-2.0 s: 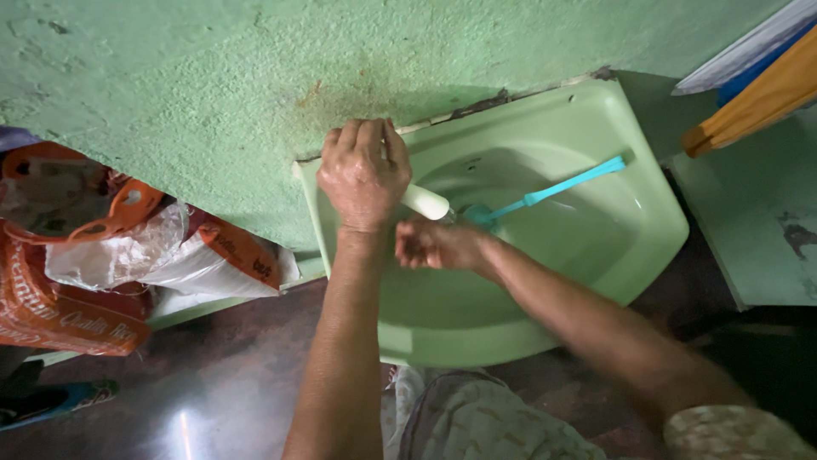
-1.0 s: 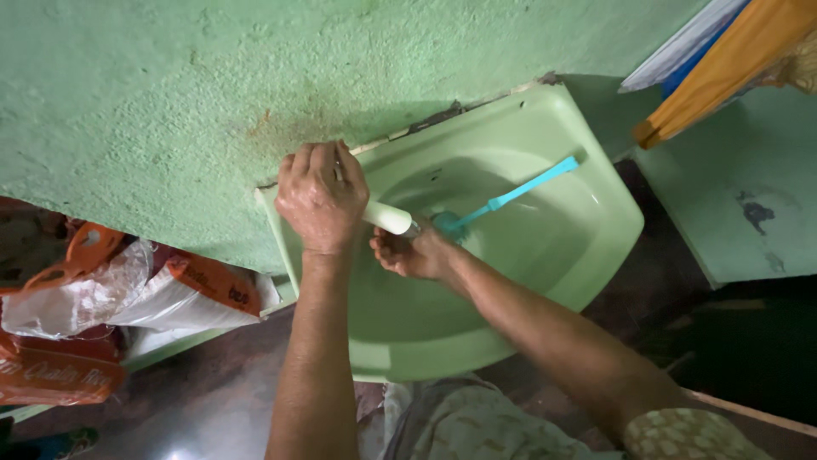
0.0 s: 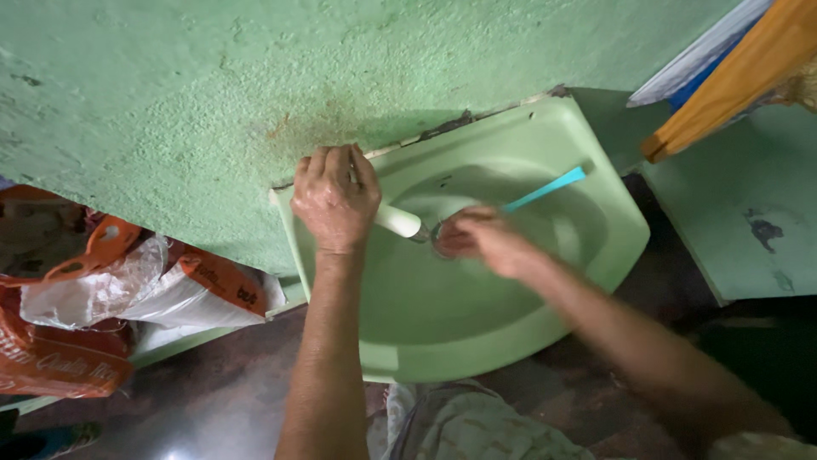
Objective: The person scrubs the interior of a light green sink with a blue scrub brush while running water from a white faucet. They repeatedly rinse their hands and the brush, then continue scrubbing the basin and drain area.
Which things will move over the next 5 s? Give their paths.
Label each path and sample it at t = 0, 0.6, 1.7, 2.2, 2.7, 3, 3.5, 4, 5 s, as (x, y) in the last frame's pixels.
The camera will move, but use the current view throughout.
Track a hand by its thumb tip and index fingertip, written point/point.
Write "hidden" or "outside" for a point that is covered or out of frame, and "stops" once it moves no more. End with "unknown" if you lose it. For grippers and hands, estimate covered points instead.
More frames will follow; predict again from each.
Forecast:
left hand: (349, 148)/(350, 158) (350, 148)/(350, 159) (359, 152)/(355, 163) (324, 209)/(311, 181) (392, 288)/(358, 241) (368, 250)/(329, 208) (362, 250)/(327, 210) (379, 262)/(330, 227) (365, 203)/(328, 181)
right hand: (461, 221)/(451, 224) (416, 213)/(408, 212) (362, 259)/(348, 258) (426, 228)/(417, 229) (434, 164)/(434, 175) (337, 176)/(347, 197) (412, 197)/(406, 206) (422, 157)/(419, 166) (416, 196)/(417, 201)

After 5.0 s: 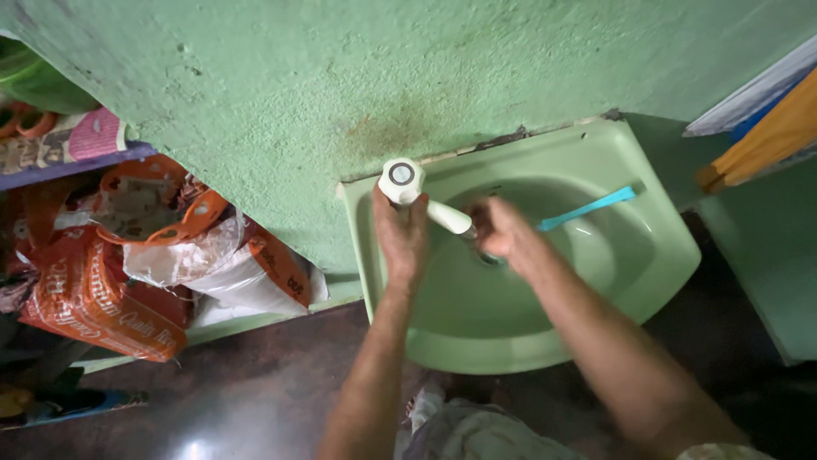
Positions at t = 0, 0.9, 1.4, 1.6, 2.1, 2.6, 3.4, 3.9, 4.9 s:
left hand: (423, 196)/(394, 173) (436, 215)/(387, 183) (481, 336)/(474, 335) (490, 256)/(505, 257) (451, 252)/(451, 251) (459, 307)/(448, 310) (470, 236)/(471, 235) (485, 211)/(479, 224) (445, 254)/(442, 241)
right hand: (467, 201)/(467, 205) (460, 211)/(452, 213) (498, 215)/(501, 227) (486, 238)/(480, 252) (490, 222)/(481, 229) (461, 236)/(463, 246) (564, 190)/(553, 196) (537, 214)/(535, 219) (471, 165)/(462, 167)

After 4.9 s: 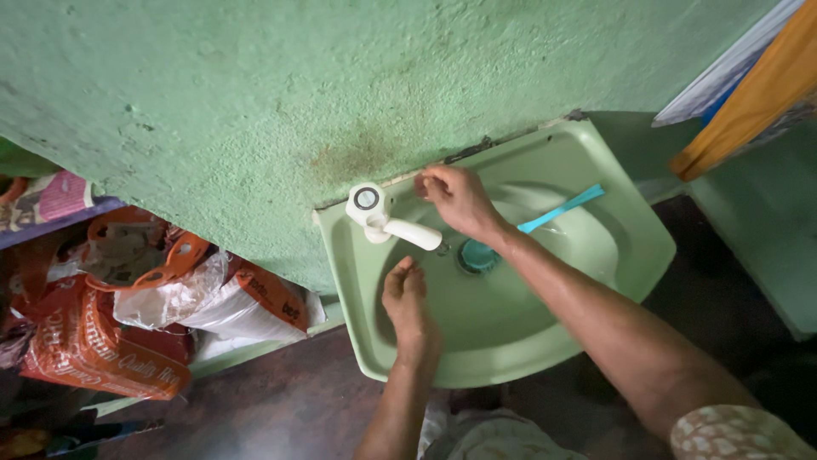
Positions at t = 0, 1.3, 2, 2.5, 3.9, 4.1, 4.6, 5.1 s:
left hand: (414, 272)/(411, 259) (403, 259)/(411, 245) (432, 244)/(441, 242) (424, 230)/(438, 246) (403, 243)/(420, 241) (404, 247)/(422, 242) (406, 249)/(420, 246) (416, 248)/(429, 242)
right hand: (429, 182)/(421, 185) (435, 236)/(420, 240) (476, 196)/(483, 169) (509, 176)/(554, 145) (452, 218)/(445, 231) (439, 231)/(431, 239) (431, 245)/(425, 247) (577, 247)/(575, 251)

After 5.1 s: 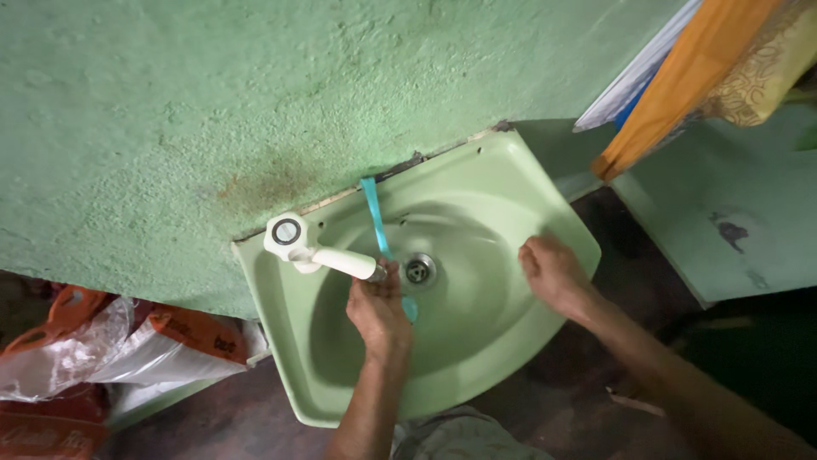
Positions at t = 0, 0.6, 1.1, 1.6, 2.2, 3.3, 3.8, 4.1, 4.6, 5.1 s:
blue scrub brush: (384, 247) (384, 247) (384, 247) (392, 247) (427, 235) stops
left hand: (357, 273)/(371, 264) (365, 268)/(379, 259) (365, 257)/(374, 253) (399, 257)/(403, 255) (349, 276)/(360, 263) (379, 258)/(392, 255) (357, 275)/(370, 268) (358, 279)/(367, 273) (377, 267)/(384, 254) (391, 258)/(398, 268)
right hand: (521, 253)/(519, 257) (485, 228)/(496, 174) (459, 224)/(459, 178) (437, 229)/(425, 209) (364, 249)/(361, 259) (398, 278)/(391, 280) (381, 271)/(380, 279) (364, 273)/(369, 275) (392, 256)/(385, 260) (420, 257)/(412, 260)

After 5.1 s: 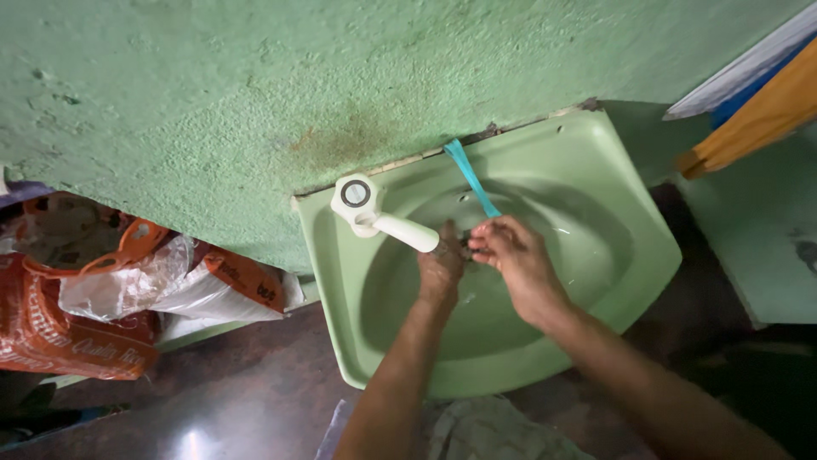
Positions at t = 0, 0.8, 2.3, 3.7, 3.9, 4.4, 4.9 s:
left hand: (451, 227)/(455, 239) (440, 239)/(430, 215) (358, 199)/(342, 178) (322, 205)/(339, 173) (305, 170)/(349, 158) (370, 231)/(331, 208) (431, 241)/(361, 225)
right hand: (491, 231)/(481, 233) (459, 186)/(454, 195) (361, 156)/(367, 189) (361, 163)/(354, 190) (444, 172)/(438, 186) (441, 212)/(434, 218) (342, 169)/(340, 187)

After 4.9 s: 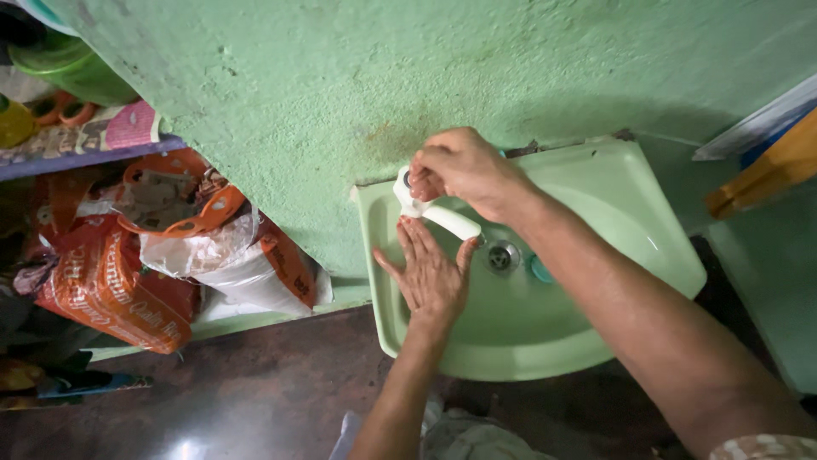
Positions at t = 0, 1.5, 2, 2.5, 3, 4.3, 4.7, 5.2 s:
white faucet knob: (407, 181) (407, 181) (415, 186) (428, 184) (414, 188) (417, 182) stops
left hand: (472, 239)/(410, 220) (399, 224)/(405, 215) (431, 163)/(427, 166) (451, 182)/(446, 176) (433, 202)/(405, 182) (429, 168)/(421, 159) (440, 159)/(433, 171) (435, 162)/(431, 174)
right hand: (415, 159)/(410, 174) (469, 161)/(466, 170) (482, 173)/(477, 185) (468, 238)/(467, 243) (431, 163)/(422, 177) (481, 264)/(481, 275) (459, 242)/(456, 243) (476, 245)/(464, 248)

